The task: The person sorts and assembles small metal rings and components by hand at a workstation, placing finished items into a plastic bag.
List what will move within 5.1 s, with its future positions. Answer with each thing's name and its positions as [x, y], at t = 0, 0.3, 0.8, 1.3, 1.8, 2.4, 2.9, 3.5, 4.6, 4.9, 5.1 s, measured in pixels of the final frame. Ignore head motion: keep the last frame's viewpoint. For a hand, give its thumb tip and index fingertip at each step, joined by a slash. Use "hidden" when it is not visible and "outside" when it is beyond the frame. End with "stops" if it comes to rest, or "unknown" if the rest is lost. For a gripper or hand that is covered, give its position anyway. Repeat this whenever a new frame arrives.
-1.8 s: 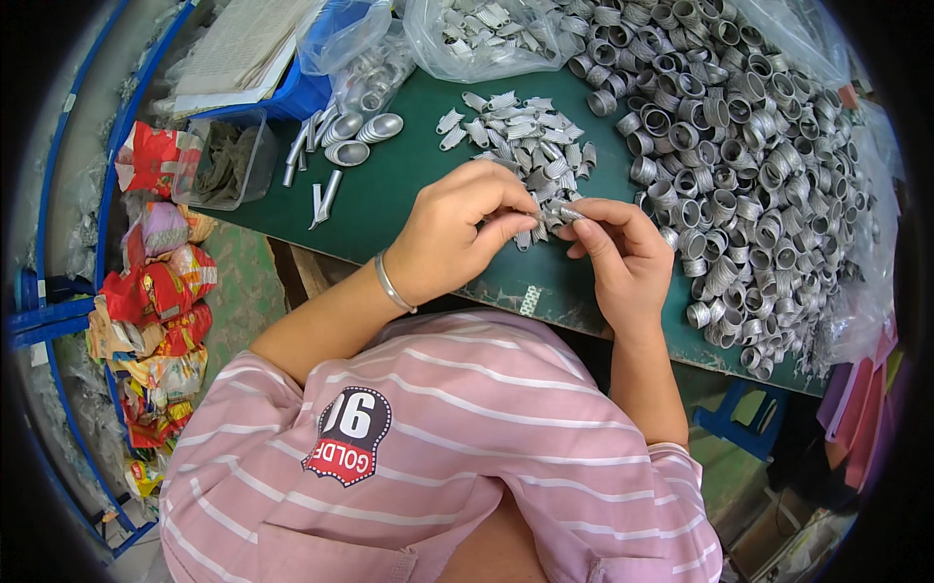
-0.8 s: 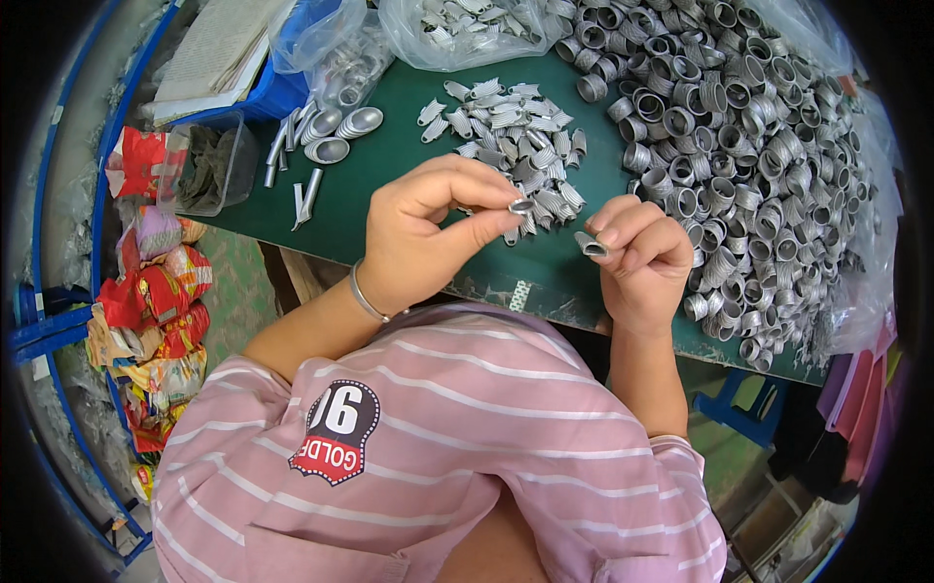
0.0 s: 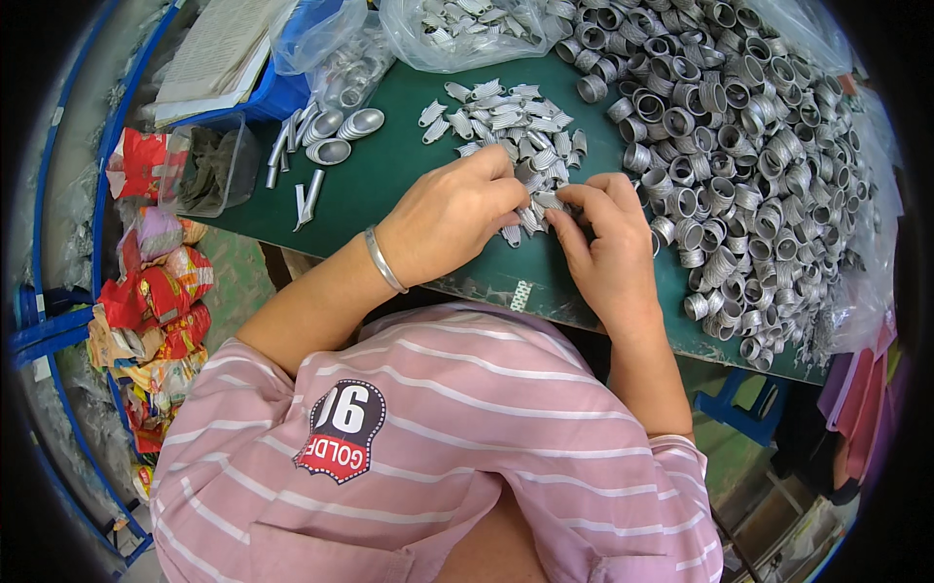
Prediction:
small ribbed metal piece: hidden [536, 223] [521, 200] [545, 227] [522, 266] stops
small ribbed metal piece: hidden hidden [559, 205] [564, 225] [555, 269] stops
small ribbed metal piece: hidden hidden hidden hidden hidden [587, 253] [585, 274] hidden [565, 244] [578, 258] [578, 246]
small ribbed metal piece: hidden hidden hidden hidden hidden hidden hidden [514, 270] [513, 256] [513, 257] [513, 249]
left hand: [513, 218]/[524, 199] [520, 227]/[525, 213] [517, 219]/[513, 197] [527, 236]/[535, 214] [508, 278]/[520, 253] [507, 279]/[520, 268] [509, 275]/[519, 263] [516, 277]/[520, 253] [513, 259]/[512, 242] [512, 259]/[510, 241] [512, 252]/[510, 234]
right hand: [558, 214]/[568, 196] [556, 215]/[569, 198] [575, 212]/[579, 196] [557, 234]/[598, 184] [573, 266]/[572, 247] [591, 264]/[600, 244] [581, 290]/[595, 269] [568, 262]/[557, 251] [580, 253]/[579, 239] [575, 260]/[577, 249] [569, 246]/[565, 231]

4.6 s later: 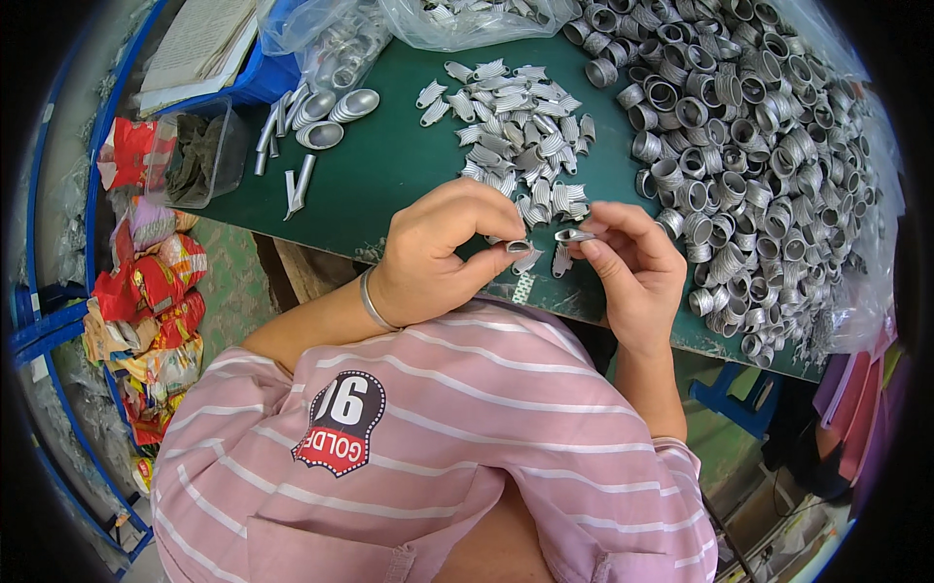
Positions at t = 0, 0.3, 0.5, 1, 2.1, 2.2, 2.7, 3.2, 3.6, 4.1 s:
clear plastic bag of metal scraps: hidden hidden [863, 310] [863, 310] [863, 310] [863, 310] [845, 307] [848, 324] [837, 314] [834, 306]
small ribbed metal piece: [572, 235] [586, 250] [586, 238] [586, 205] hidden hidden hidden hidden hidden hidden
left hand: [517, 250]/[517, 232] [516, 250]/[516, 232] [517, 242]/[516, 224] [529, 164]/[531, 142] [468, 6]/outside [464, 5]/outside [456, 5]/outside stops
right hand: [587, 245]/[587, 230] [582, 252]/[585, 240] [575, 236]/[572, 221] [571, 221]/[589, 190] [806, 328]/[816, 321] [816, 327]/[822, 323] [878, 313]/[881, 312] [819, 325]/[827, 316] [855, 324]/[853, 322] [863, 321]/[862, 321]

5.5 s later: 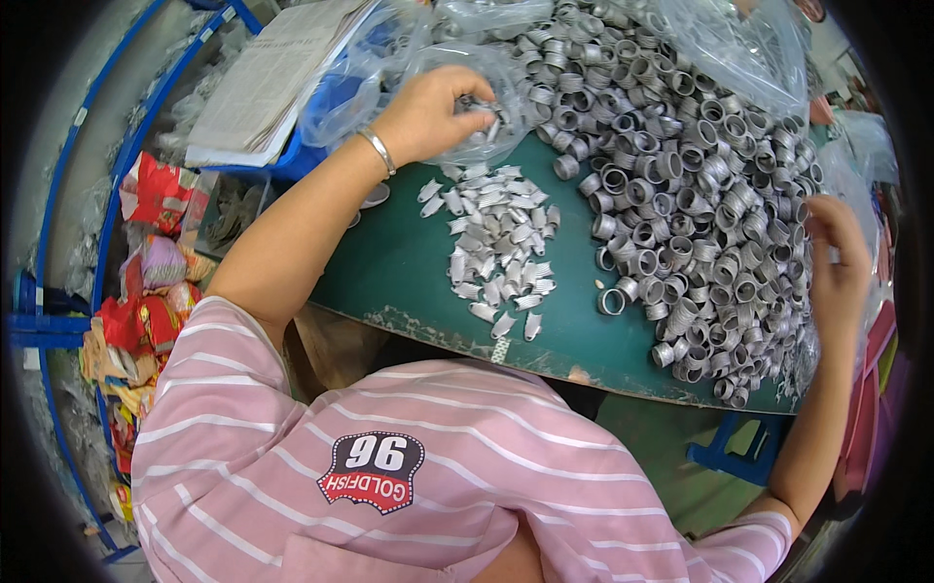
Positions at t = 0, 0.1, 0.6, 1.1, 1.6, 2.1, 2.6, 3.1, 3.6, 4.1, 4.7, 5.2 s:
clear plastic bag for flat metal parts: [474, 105] [451, 107] [461, 102] [462, 170] [494, 177] [467, 180] [488, 202] [499, 214] [541, 183] [503, 96] [491, 139] [484, 110]
left hand: [483, 115]/[478, 93] [433, 96]/[424, 68] [411, 78]/[409, 58] [426, 236]/[438, 217] [458, 207]/[452, 161] [498, 270]/[409, 166] [498, 273]/[421, 158] [500, 292]/[462, 169] [498, 302]/[471, 185] [467, 174]/[421, 95] [405, 123]/[408, 111] [430, 113]/[444, 123]
right hand: [818, 223]/[814, 200] [721, 203]/[710, 176] [499, 74]/[506, 60] [558, 281]/[546, 228] [438, 123]/[465, 108] [480, 108]/[483, 99] [546, 156]/[555, 154] [636, 162]/[632, 143] [735, 114]/[715, 103] outside [572, 125]/[555, 101] [532, 45]/[566, 0]

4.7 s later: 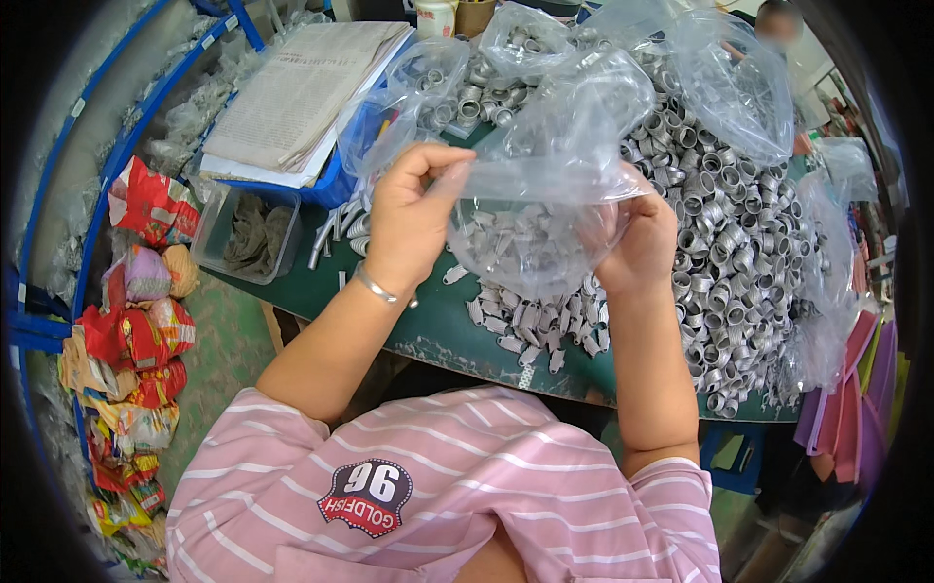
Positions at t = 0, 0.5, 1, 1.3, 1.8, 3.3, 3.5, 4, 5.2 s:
clear plastic bag for flat metal parts: [547, 189] [533, 159] [481, 131] [497, 150] [513, 202] stops
small ribbed metal piece: hidden hidden hidden hidden hidden [570, 369] [572, 367] [571, 378] [546, 341]
small ribbed metal piece: hidden hidden hidden hidden hidden [594, 346] [594, 354] [586, 382] [560, 333]
left hand: [462, 163]/[465, 152] [480, 155]/[487, 165] [525, 225]/[513, 177] [494, 190]/[501, 148] [528, 297]/[537, 288] [559, 371]/[587, 331] [560, 372]/[587, 331] [564, 386]/[578, 362] [539, 318]/[565, 326]
right hand: [607, 180]/[593, 157] [597, 114]/[622, 74] [536, 204]/[539, 203] [560, 189]/[543, 159] [592, 354]/[600, 341] [599, 356]/[606, 338] [601, 361]/[607, 346] [589, 384]/[617, 379] [582, 341]/[594, 337]

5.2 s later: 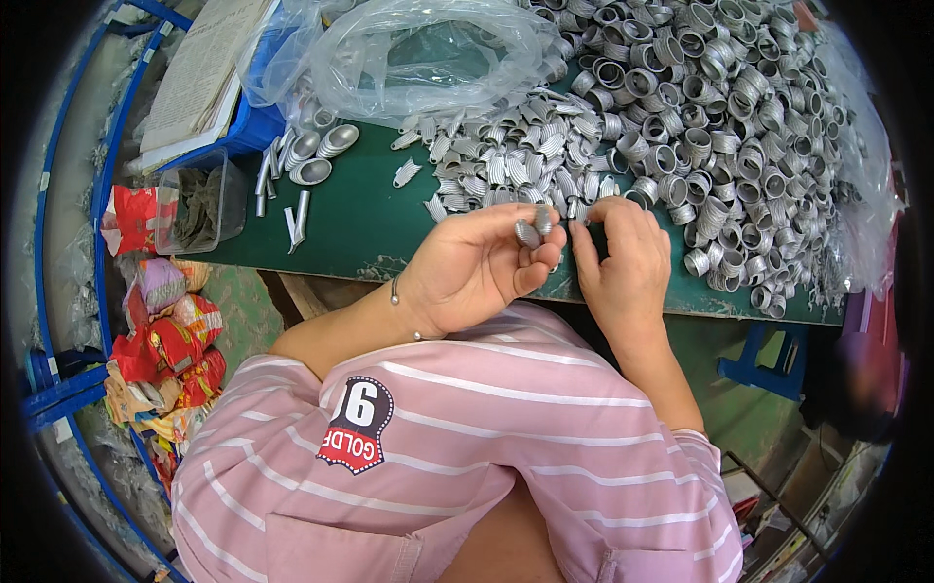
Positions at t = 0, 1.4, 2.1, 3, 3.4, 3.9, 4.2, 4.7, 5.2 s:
small ribbed metal piece: [527, 233] hidden [478, 240] [486, 249] [443, 119] hidden hidden hidden hidden
small ribbed metal piece: hidden hidden hidden hidden [573, 227] [587, 248] [540, 271] [521, 260] [520, 256]
left hand: [512, 204]/[548, 210] [552, 251]/[557, 268] [464, 208]/[477, 206] [539, 271]/[522, 249] [438, 87]/[456, 77] [445, 69]/[434, 50] [531, 279]/[538, 255] [513, 265]/[511, 246] [516, 267]/[514, 246]
right hand: [585, 228]/[598, 221] [583, 272]/[600, 281] [562, 269]/[577, 263] [590, 255]/[593, 251] [593, 238]/[591, 223] [596, 251]/[612, 244] [564, 275]/[570, 270] [561, 245]/[551, 226] [582, 251]/[580, 242]

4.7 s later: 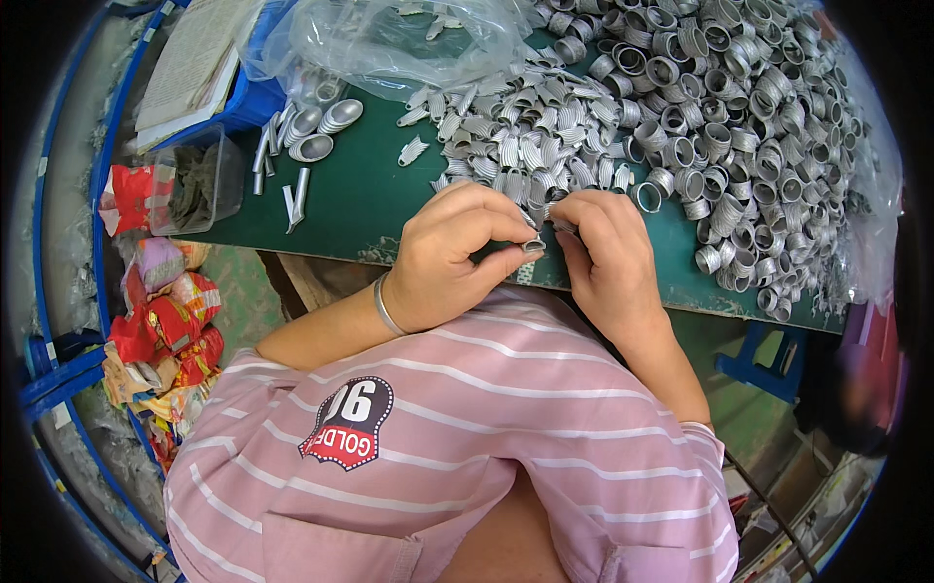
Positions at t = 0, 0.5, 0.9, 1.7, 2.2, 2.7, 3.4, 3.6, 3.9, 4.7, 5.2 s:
small ribbed metal piece: [533, 248] [532, 244] [547, 266] [520, 232] hidden hidden hidden hidden hidden hidden hidden
small ribbed metal piece: hidden [579, 238] [571, 265] [588, 241] [503, 191] [487, 199] hidden hidden hidden hidden hidden
left hand: [523, 253]/[523, 233] [526, 255]/[526, 234] [539, 266]/[545, 248] [542, 255]/[543, 230] [506, 203]/[514, 198] [525, 212]/[515, 212] [553, 269]/[557, 249] [543, 255]/[539, 234] [489, 188]/[497, 188] [532, 220]/[528, 207] [546, 253]/[554, 229]
right hand: [574, 235]/[565, 214] [595, 242]/[593, 232] [576, 267]/[581, 255] [598, 245]/[615, 242] [599, 193]/[601, 185] [601, 217]/[594, 193] [577, 259]/[591, 248] [592, 239]/[597, 234] [583, 211]/[584, 200] [596, 219]/[596, 202] [585, 238]/[598, 232]

